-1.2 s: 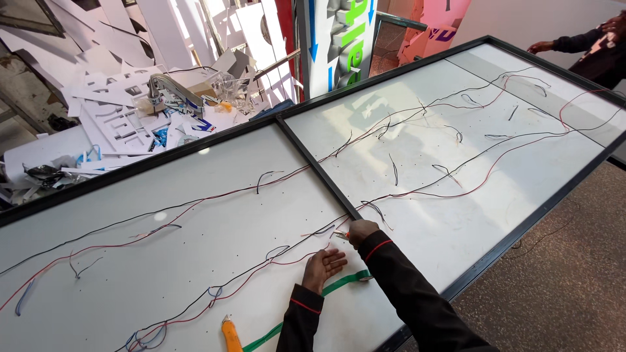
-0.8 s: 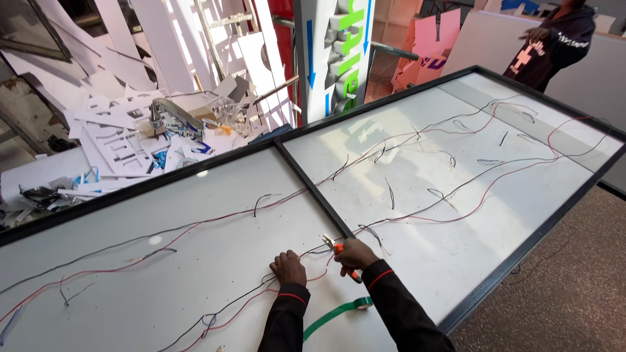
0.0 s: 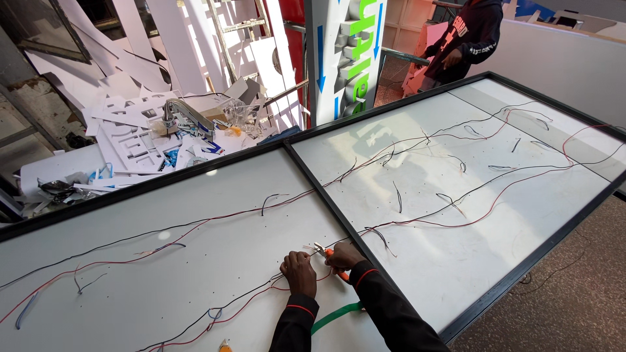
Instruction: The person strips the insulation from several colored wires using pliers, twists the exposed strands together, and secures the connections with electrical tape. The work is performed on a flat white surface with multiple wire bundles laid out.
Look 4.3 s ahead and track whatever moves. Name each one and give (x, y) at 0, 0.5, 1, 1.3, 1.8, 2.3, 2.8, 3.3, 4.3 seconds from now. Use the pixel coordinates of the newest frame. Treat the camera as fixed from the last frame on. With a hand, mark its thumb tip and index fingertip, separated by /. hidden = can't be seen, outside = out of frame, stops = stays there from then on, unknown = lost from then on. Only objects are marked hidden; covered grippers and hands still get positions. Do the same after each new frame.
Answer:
orange-handled pliers: (330, 257) (329, 254) (324, 249) (327, 251) (324, 249) (375, 240) (391, 249) (399, 250) (399, 250)
thin red and black wires: (310, 255) (312, 252) (314, 248) (314, 252) (312, 251) (316, 250) (325, 256) (331, 250) (333, 248)
left hand: (307, 256)/(309, 255) (301, 250)/(313, 244) (286, 245)/(295, 232) (291, 250)/(301, 234) (289, 249)/(300, 235) (313, 240)/(316, 245) (335, 263)/(333, 257) (345, 263)/(316, 246) (335, 257)/(325, 249)
right hand: (324, 269)/(330, 272) (322, 270)/(335, 271) (322, 254)/(328, 258) (324, 256)/(333, 257) (327, 257)/(336, 256) (367, 244)/(371, 257) (379, 242)/(390, 256) (361, 249)/(363, 249) (342, 248)/(345, 249)

